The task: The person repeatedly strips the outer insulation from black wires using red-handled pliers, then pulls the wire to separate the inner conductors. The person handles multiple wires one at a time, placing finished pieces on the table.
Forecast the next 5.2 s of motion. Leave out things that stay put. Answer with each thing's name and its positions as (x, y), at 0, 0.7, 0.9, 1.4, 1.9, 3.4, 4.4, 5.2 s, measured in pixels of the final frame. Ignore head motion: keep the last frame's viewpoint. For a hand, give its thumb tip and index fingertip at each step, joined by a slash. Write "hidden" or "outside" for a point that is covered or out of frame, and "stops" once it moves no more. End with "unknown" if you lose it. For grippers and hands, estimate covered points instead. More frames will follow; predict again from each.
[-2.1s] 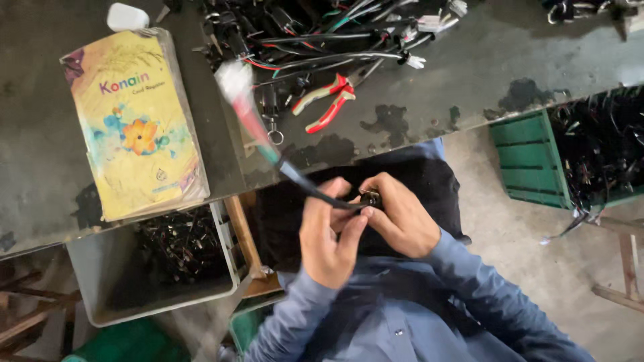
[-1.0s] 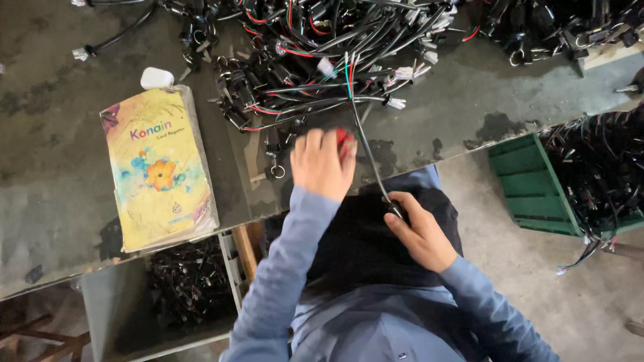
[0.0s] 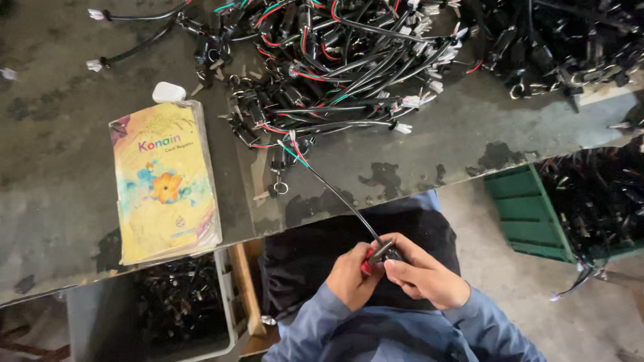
red-handled pliers: (374, 257) (363, 267) (364, 263) (363, 256) (356, 247) (340, 164) stops
black cable with ignition switch: (342, 199) (334, 208) (333, 207) (311, 243) (330, 215) hidden hidden hidden
black cable with ignition switch: hidden hidden hidden hidden hidden (398, 246) (291, 245) (313, 228)
left hand: (380, 271)/(375, 257) (361, 279)/(355, 271) (365, 278)/(358, 263) (372, 253)/(370, 235) (362, 260)/(356, 239) (374, 263)/(382, 261) (294, 253)/(321, 257) (359, 255)/(349, 234)
right hand: (389, 264)/(377, 245) (382, 258)/(380, 238) (380, 259)/(384, 236) (383, 288)/(374, 266) (375, 263)/(379, 240) (434, 205)/(402, 208) (365, 267)/(362, 259) (369, 266)/(370, 239)

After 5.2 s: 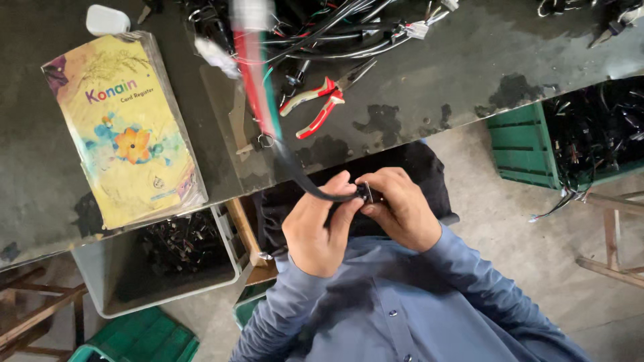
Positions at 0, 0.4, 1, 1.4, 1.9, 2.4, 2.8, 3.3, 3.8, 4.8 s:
red-handled pliers: (328, 95) (328, 95) (328, 95) (328, 95) (362, 217) (355, 199) (358, 200) (354, 202) stops
black cable with ignition switch: (297, 171) (303, 156) (310, 166) (352, 143) (355, 132) (312, 160) (324, 141) (326, 137) (310, 146) (309, 161)
left hand: (352, 200)/(340, 177) (356, 205)/(343, 182) (361, 222)/(366, 203) (359, 169)/(340, 134) (372, 231)/(366, 218) (358, 221)/(351, 196) (357, 221)/(349, 203) (358, 221)/(349, 202) (359, 213)/(345, 204) (359, 214)/(350, 199)
right hand: (362, 209)/(363, 179) (357, 213)/(357, 185) (374, 215)/(376, 205) (393, 210)/(387, 195) (393, 207)/(382, 185) (368, 207)/(365, 164) (381, 195)/(377, 173) (379, 193)/(373, 171) (370, 193)/(364, 173) (365, 200)/(370, 183)

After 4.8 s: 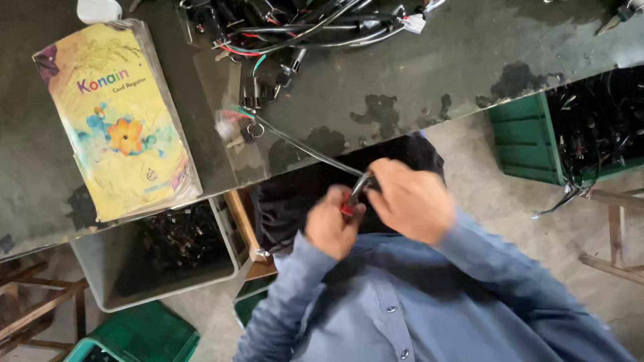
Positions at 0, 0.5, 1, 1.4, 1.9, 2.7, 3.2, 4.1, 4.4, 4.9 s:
red-handled pliers: (353, 196) (340, 93) (341, 67) (341, 67) (341, 67) (341, 67) (341, 67) (341, 67) (341, 67) (359, 220)
black cable with ignition switch: hidden hidden (399, 155) (387, 175) (384, 175) (295, 148) (281, 148) (295, 140) (369, 132) (352, 117)
left hand: (360, 204)/(351, 190) (342, 106)/(319, 69) (352, 184)/(351, 185) (364, 198)/(363, 195) (373, 201)/(375, 205) (336, 169)/(319, 146) (335, 183)/(321, 158) (361, 201)/(364, 189) (383, 185)/(368, 139) (369, 231)/(365, 223)
right hand: (366, 190)/(372, 173) (461, 127)/(502, 99) (394, 154)/(394, 133) (432, 135)/(407, 144) (447, 116)/(425, 142) (354, 191)/(349, 171) (351, 194)/(346, 171) (368, 202)/(372, 200) (406, 199)/(395, 183) (389, 194)/(385, 170)

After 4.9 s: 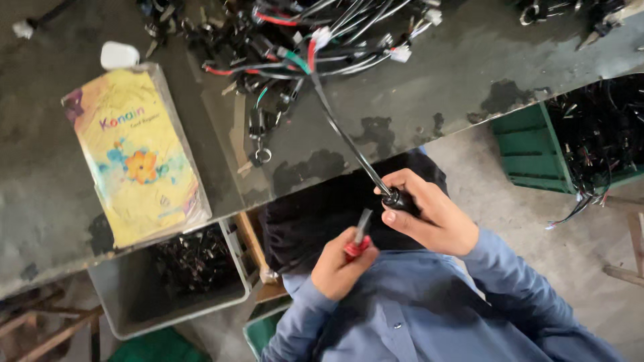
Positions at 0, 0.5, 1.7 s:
red-handled pliers: (358, 239) (350, 218) (354, 209)
black cable with ignition switch: (348, 141) (312, 163) (312, 163)
left hand: (371, 250)/(366, 242) (361, 229)/(354, 216) (370, 213)/(359, 202)
right hand: (388, 214)/(383, 190) (368, 209)/(364, 182) (367, 202)/(373, 182)

